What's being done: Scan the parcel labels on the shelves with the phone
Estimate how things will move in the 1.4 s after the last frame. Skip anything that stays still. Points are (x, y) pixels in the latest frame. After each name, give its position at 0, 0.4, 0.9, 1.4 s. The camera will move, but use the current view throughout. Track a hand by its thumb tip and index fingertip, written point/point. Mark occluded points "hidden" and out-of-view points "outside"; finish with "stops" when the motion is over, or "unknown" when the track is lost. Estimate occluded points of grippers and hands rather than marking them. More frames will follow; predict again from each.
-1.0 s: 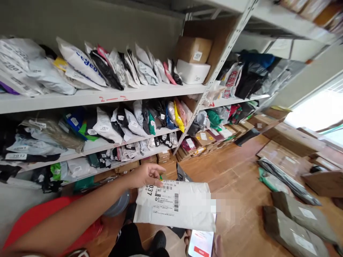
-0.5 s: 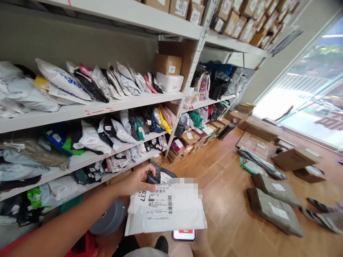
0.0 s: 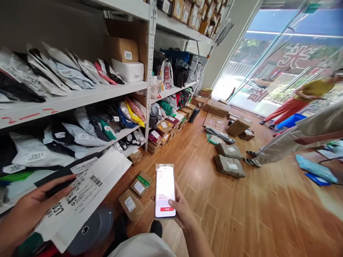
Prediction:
smartphone in cream case: (165, 191) (161, 195) (154, 198) (146, 199)
white mailer labeled 2037: (86, 194) (98, 193) (113, 190) (110, 187)
slim black plastic mailer: (67, 173) (79, 175) (97, 166) (97, 164)
left hand: (71, 184)/(73, 176) (86, 186)/(88, 179) (101, 183)/(105, 174) (100, 180)/(106, 173)
right hand: (169, 201)/(166, 180) (161, 216)/(163, 182) (153, 217)/(158, 182) (144, 217)/(150, 181)

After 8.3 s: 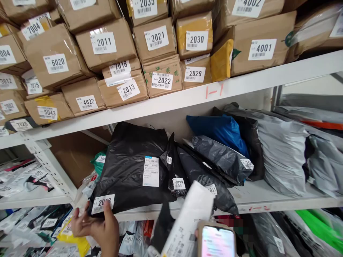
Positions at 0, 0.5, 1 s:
smartphone in cream case: hidden (136, 226) (133, 215)

